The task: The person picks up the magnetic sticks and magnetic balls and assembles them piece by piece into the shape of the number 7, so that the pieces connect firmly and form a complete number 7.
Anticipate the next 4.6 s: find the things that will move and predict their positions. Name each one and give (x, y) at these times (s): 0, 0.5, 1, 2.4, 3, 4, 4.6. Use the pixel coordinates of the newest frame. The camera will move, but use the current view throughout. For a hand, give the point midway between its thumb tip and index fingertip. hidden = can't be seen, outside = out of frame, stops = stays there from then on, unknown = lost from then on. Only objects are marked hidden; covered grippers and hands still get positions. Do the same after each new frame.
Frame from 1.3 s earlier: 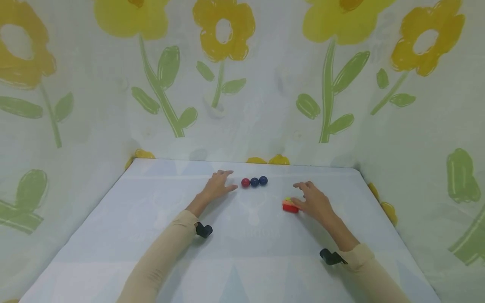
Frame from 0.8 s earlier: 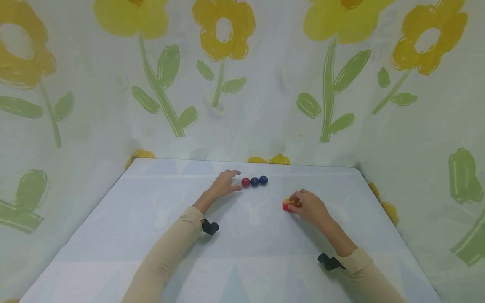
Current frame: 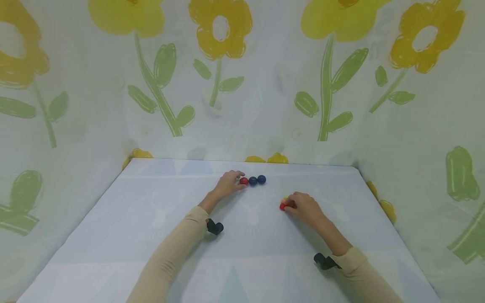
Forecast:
red magnetic ball: (244, 182) (244, 182) (241, 185) (240, 193) stops
short red magnetic stick: (286, 207) (285, 207) (285, 207) (286, 208) (285, 208) (282, 198) (273, 195)
left hand: (244, 181) (244, 183) (241, 186) (240, 194) stops
right hand: (284, 208) (285, 209) (285, 209) (285, 210) (285, 210) (280, 200) (271, 197)

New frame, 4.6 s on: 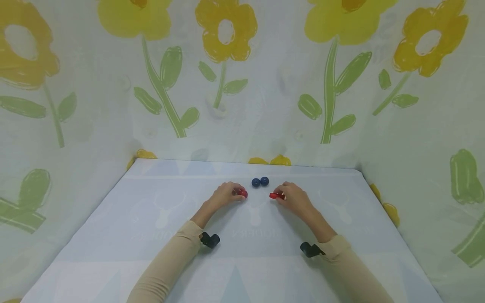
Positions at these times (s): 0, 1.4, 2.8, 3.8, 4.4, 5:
short red magnetic stick: (276, 196) (265, 195) (257, 195) stops
right hand: (274, 198) (263, 197) (255, 197) (253, 196) (262, 197) (266, 195)

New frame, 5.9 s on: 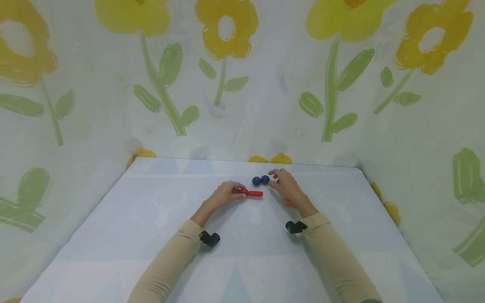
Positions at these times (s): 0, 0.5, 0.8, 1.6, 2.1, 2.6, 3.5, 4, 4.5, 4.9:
dark blue magnetic ball: (265, 179) (265, 179) (266, 179) (268, 180) (269, 184) (270, 186) (269, 192) stops
right hand: (267, 180) (262, 180) (262, 180) (265, 182) (267, 184) (268, 188) (266, 193) (267, 195) stops

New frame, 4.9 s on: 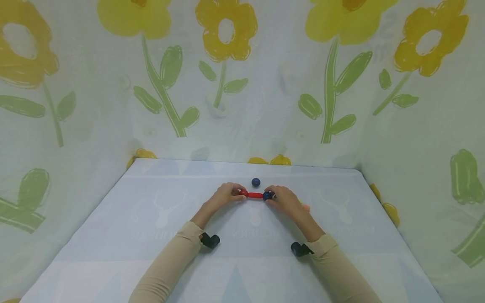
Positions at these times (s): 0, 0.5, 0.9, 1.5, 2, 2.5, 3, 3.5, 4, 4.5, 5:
long peach magnetic stick: (307, 208) (307, 208) (307, 208) (307, 208) (307, 208) (294, 204) (295, 204) (295, 205) (294, 206) (290, 205) (288, 206)
right hand: (265, 198) (264, 198) (269, 199) (280, 201) (285, 203) (290, 207) (293, 207) (292, 207) (291, 208) (287, 207) (284, 208)

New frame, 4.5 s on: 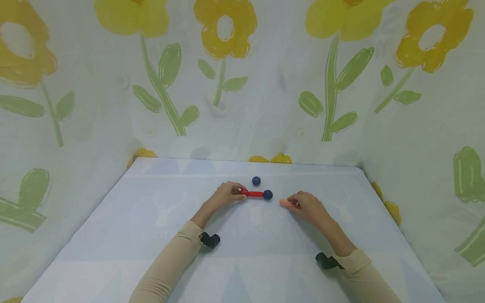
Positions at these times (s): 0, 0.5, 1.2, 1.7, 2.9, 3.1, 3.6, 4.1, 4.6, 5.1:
long peach magnetic stick: (289, 205) (286, 206) (283, 208) (280, 210) (275, 212) (273, 213) (271, 213) stops
right hand: (287, 206) (284, 207) (279, 207) (276, 208) (273, 210) (272, 210) (270, 210) stops

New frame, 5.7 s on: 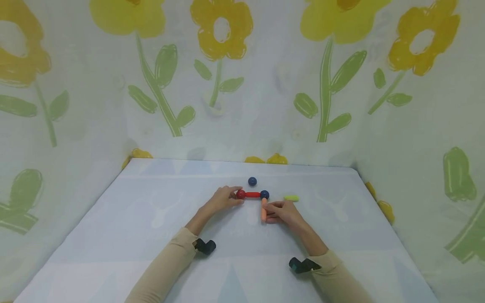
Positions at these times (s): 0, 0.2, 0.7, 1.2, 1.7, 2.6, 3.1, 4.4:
left hand: (241, 196) (240, 195) (247, 209) (257, 209) (264, 209) stops
right hand: (263, 207) (264, 208) (264, 207) (262, 206) (262, 207) (263, 207) (264, 208) (288, 198)

